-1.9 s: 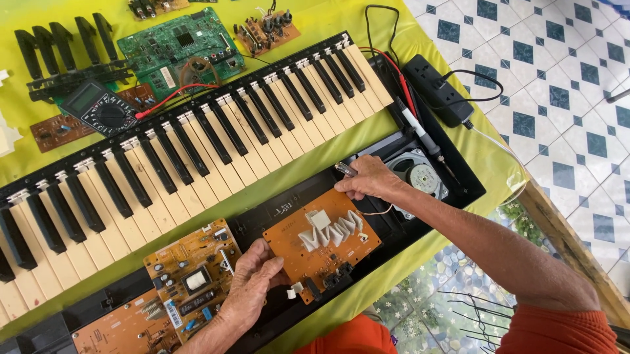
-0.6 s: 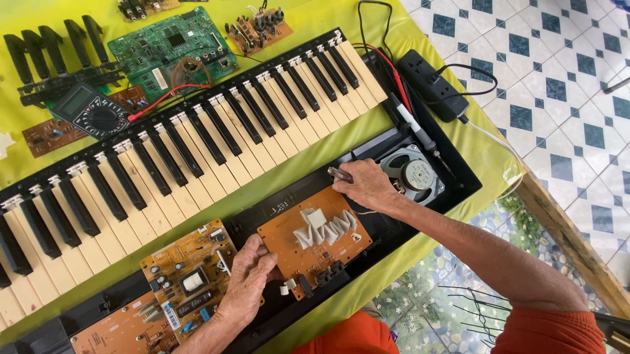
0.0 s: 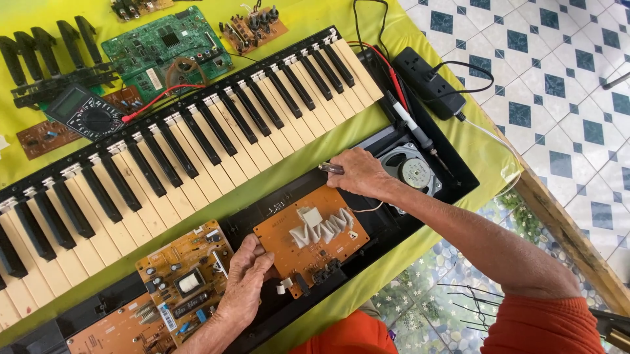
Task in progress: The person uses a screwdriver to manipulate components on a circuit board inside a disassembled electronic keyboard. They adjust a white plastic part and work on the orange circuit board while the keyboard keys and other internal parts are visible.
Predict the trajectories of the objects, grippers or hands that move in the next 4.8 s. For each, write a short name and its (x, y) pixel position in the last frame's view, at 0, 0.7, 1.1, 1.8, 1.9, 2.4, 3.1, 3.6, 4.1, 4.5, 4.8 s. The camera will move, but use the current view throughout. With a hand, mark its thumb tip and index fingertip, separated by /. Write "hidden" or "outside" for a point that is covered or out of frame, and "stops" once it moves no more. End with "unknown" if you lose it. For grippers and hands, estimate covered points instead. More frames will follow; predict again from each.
screwdriver with translucent handle: (335, 169) (335, 166) (335, 166) (335, 164) (336, 165) (333, 166) (340, 162) (361, 178) stops
right hand: (332, 181)/(337, 181) (333, 185)/(332, 181) (334, 181)/(333, 181) (330, 184)/(333, 181) (333, 184)/(333, 182) (335, 179)/(335, 183) (334, 178)/(335, 178) (349, 183)/(352, 170) (350, 175)/(360, 165) (346, 177)/(356, 167) (346, 176)/(355, 166)

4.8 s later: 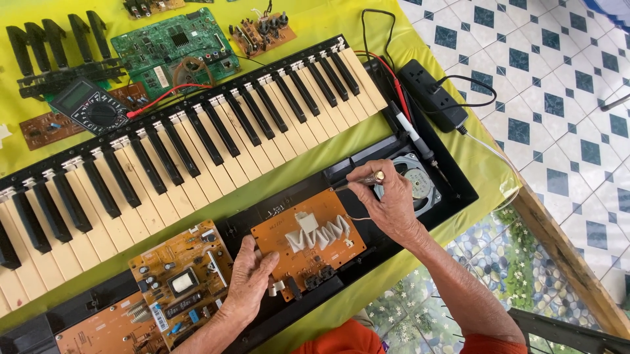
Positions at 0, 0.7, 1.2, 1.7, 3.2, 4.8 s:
screwdriver with translucent handle: (362, 181) (362, 180) (363, 181) (362, 181) (352, 185) (347, 168)
right hand: (350, 183)/(360, 173) (350, 181)/(358, 174) (350, 182)/(358, 173) (350, 183)/(357, 174) (349, 186)/(351, 177) (344, 170)/(350, 155)

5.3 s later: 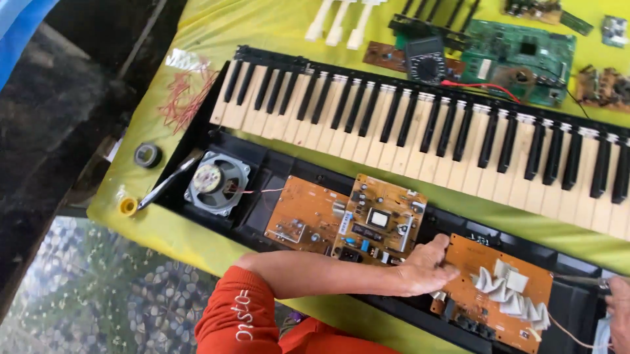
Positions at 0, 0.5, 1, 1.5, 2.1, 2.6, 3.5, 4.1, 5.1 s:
orange circuit board with white ribbon cable: (497, 290) (502, 301) (500, 309) (497, 304) (502, 305) (507, 305) (507, 305) (514, 306) (504, 316)
screwdriver with translucent handle: (626, 291) (607, 291) outside outside outside outside outside outside (537, 270)
left hand: (453, 269)/(448, 258) (458, 282)/(456, 265) (463, 284)/(447, 251) (460, 287)/(451, 258) (463, 288)/(462, 270) (471, 285)/(455, 282) (468, 285)/(449, 284) (477, 287)/(458, 280) (455, 294)/(439, 257)

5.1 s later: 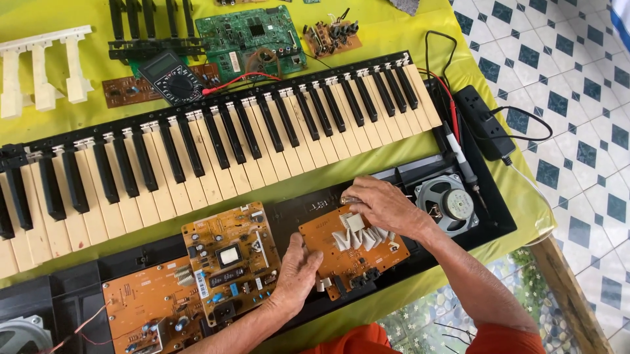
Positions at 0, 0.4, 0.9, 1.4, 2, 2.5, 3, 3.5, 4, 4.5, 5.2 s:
left hand: (318, 257)/(295, 234) (320, 260)/(296, 237) (313, 249)/(309, 238) (308, 255)/(306, 247) (318, 262)/(301, 239) (323, 268)/(303, 245) (322, 269)/(302, 244) (316, 263)/(312, 238) (317, 269)/(309, 241) (316, 282)/(299, 245) (328, 289)/(299, 246)
right hand: (351, 208)/(345, 196) (350, 208)/(344, 198) (356, 205)/(346, 198) (356, 206)/(341, 197) (351, 208)/(340, 195) (352, 205)/(344, 202) (352, 207)/(343, 202) (351, 207)/(341, 198) (351, 207)/(342, 199) (354, 209)/(339, 206) (359, 209)/(338, 207)

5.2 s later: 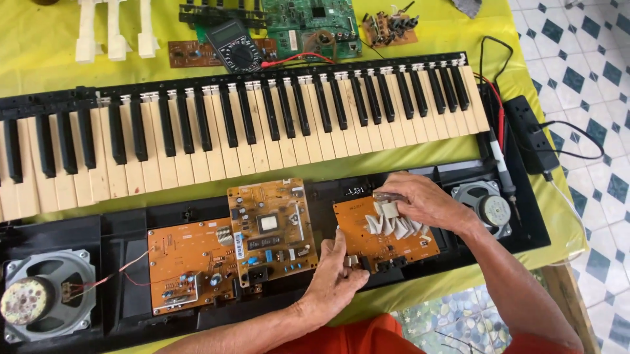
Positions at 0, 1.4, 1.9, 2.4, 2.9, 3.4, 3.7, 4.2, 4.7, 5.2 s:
screwdriver with translucent handle: (389, 198) (388, 198) (388, 198) (388, 198) (387, 187) (362, 187) (361, 187) (358, 184) (357, 188) (368, 181)
left hand: (364, 271)/(337, 226) (355, 267)/(338, 223) (351, 271)/(339, 226) (349, 255)/(333, 210) (351, 255)/(340, 209) stops
right hand: (400, 199)/(378, 196) (397, 200)/(379, 193) (399, 201)/(380, 195) (400, 199)/(382, 199) (385, 196)/(383, 195) (365, 194)/(363, 183) (366, 188)/(366, 184) stops

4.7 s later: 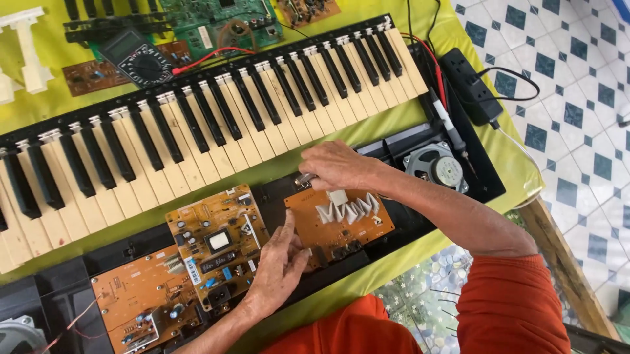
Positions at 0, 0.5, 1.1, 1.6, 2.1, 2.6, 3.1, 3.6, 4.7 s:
screwdriver with translucent handle: (307, 179) (314, 170) (322, 165) (329, 172) (328, 173) (325, 177) (328, 175) (322, 170) (321, 171)
right hand: (316, 176)/(317, 176) (316, 176)/(316, 177) (321, 174)/(324, 177) (325, 184)/(324, 179) (325, 184)/(327, 177) (325, 186)/(327, 174) (325, 185)/(335, 180) (324, 181)/(332, 181) (321, 181)/(335, 180)

